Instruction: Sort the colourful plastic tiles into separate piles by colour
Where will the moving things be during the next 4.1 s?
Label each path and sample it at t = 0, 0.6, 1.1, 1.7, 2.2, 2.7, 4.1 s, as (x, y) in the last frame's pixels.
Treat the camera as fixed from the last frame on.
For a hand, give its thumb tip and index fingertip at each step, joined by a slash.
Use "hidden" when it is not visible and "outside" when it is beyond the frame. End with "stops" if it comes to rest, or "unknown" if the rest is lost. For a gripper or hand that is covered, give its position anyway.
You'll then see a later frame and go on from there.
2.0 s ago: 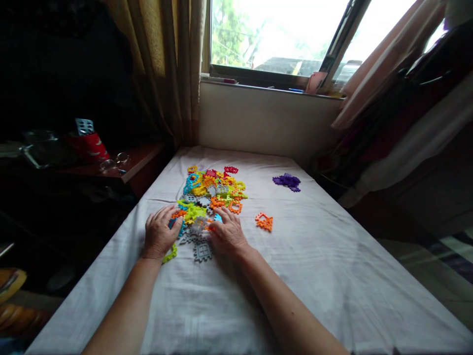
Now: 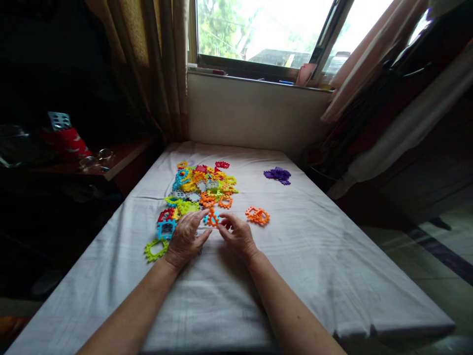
orange open triangular tile: (212, 218) (250, 209) hidden hidden hidden hidden hidden
orange square frame tile: (225, 202) (225, 202) (226, 201) (256, 196) (255, 196) hidden hidden
orange square tile: (208, 200) (208, 200) (208, 200) (208, 200) (207, 200) (253, 197) hidden
red tile: (166, 214) (166, 214) (166, 214) (167, 202) (170, 199) (171, 198) hidden
left hand: (209, 230)/(210, 211) (198, 227)/(202, 222) (194, 220)/(195, 217) (161, 207)/(160, 205) (165, 205)/(166, 204) stops
right hand: (221, 223)/(220, 216) (245, 213)/(245, 204) (223, 206)/(226, 199) (253, 197)/(258, 194) (207, 207)/(208, 206) (256, 194)/(253, 193) (263, 191)/(261, 191)

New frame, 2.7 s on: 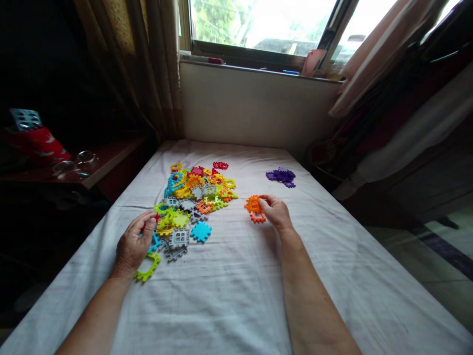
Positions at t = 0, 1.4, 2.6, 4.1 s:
right hand: (258, 201)/(254, 199) (266, 198)/(263, 197) (225, 203)/(229, 197) (243, 204)/(242, 199)

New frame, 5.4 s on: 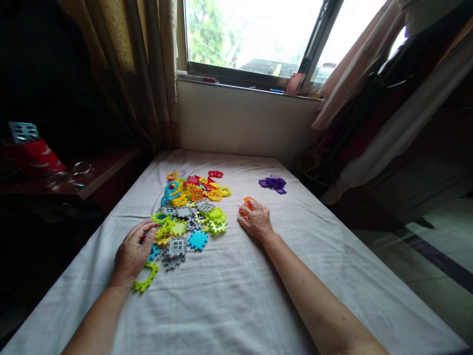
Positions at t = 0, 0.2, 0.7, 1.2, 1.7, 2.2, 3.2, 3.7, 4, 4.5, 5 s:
pile of orange tiles: (247, 205) (247, 205) (247, 205) (247, 205) (247, 205) (254, 196) (244, 179) stops
right hand: (240, 217)/(240, 209) (250, 208)/(250, 206) (194, 198)/(197, 188) (208, 194)/(210, 188) (253, 206)/(254, 208) (247, 208)/(252, 195) (223, 179)/(226, 169) (198, 182)/(199, 181) (228, 187)/(229, 185) (227, 184)/(227, 184) (176, 183)/(182, 179)

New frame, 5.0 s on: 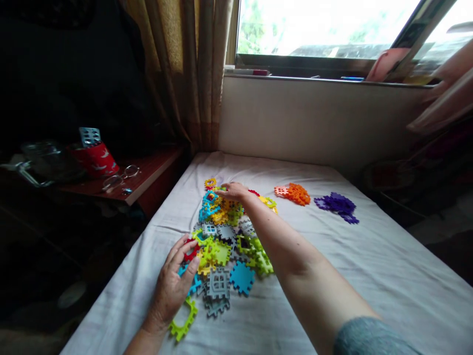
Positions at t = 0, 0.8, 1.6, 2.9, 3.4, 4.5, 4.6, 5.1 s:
left hand: (193, 259)/(195, 245) (192, 255)/(193, 235) (203, 250)/(196, 230) unknown
right hand: (215, 193)/(221, 187) (278, 262)/(273, 250) (303, 266)/(293, 255) (266, 238)/(262, 225) (294, 262)/(291, 245) (284, 276)/(286, 251) (282, 276)/(284, 252) (298, 281)/(284, 263)

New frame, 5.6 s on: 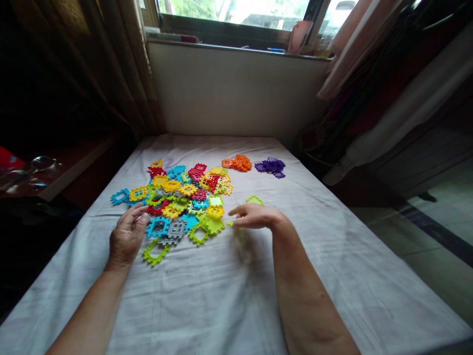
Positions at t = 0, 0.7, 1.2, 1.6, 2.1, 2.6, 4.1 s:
yellow window tile: (215, 211) (214, 211) (201, 211) (176, 227) (176, 227) (176, 227) (166, 224)
lime green solid tile: (212, 224) (212, 224) (212, 224) (211, 224) (256, 199) hidden hidden
left hand: (146, 214)/(147, 209) (146, 214)/(147, 209) (147, 214)/(148, 209) (147, 215)/(149, 210) (155, 243)/(144, 249) (151, 256)/(142, 254) (167, 232)/(170, 226)
right hand: (234, 224)/(228, 216) (222, 214)/(221, 208) (209, 206)/(206, 208) (218, 233)/(207, 217) (251, 206)/(255, 193) (231, 205)/(232, 194) (233, 203)/(235, 200)

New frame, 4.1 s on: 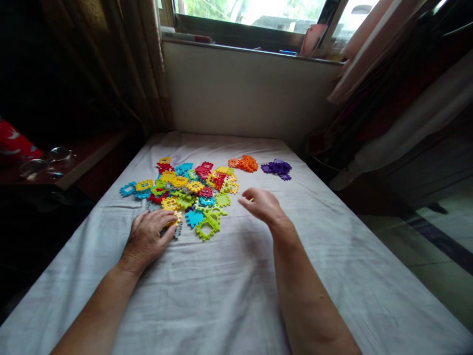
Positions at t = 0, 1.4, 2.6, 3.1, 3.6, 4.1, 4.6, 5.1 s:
yellow window tile: (174, 218) (165, 224) stops
lime green arch frame tile: (207, 229) (266, 200) hidden hidden hidden hidden hidden hidden
lime green triangular tile: hidden (237, 212) (268, 197) (273, 200) (279, 202) (285, 205) stops
lime green open frame tile: hidden hidden (227, 222) (255, 200) (270, 201) stops
lime green lattice tile: hidden (215, 211) (215, 211) (215, 211) (215, 211) (214, 211) (216, 211) (250, 195)
left hand: (175, 226)/(178, 221) (157, 196)/(159, 192) (219, 232)/(222, 228) (220, 227)/(221, 215) (205, 226)/(205, 213) (195, 231)/(196, 225) stops
right hand: (240, 202)/(242, 199) (276, 197)/(274, 192) (266, 199)/(266, 198) (259, 206)/(256, 205) (272, 194)/(270, 192) (222, 218)/(219, 210) (222, 218)/(217, 212) (255, 202)/(252, 201)

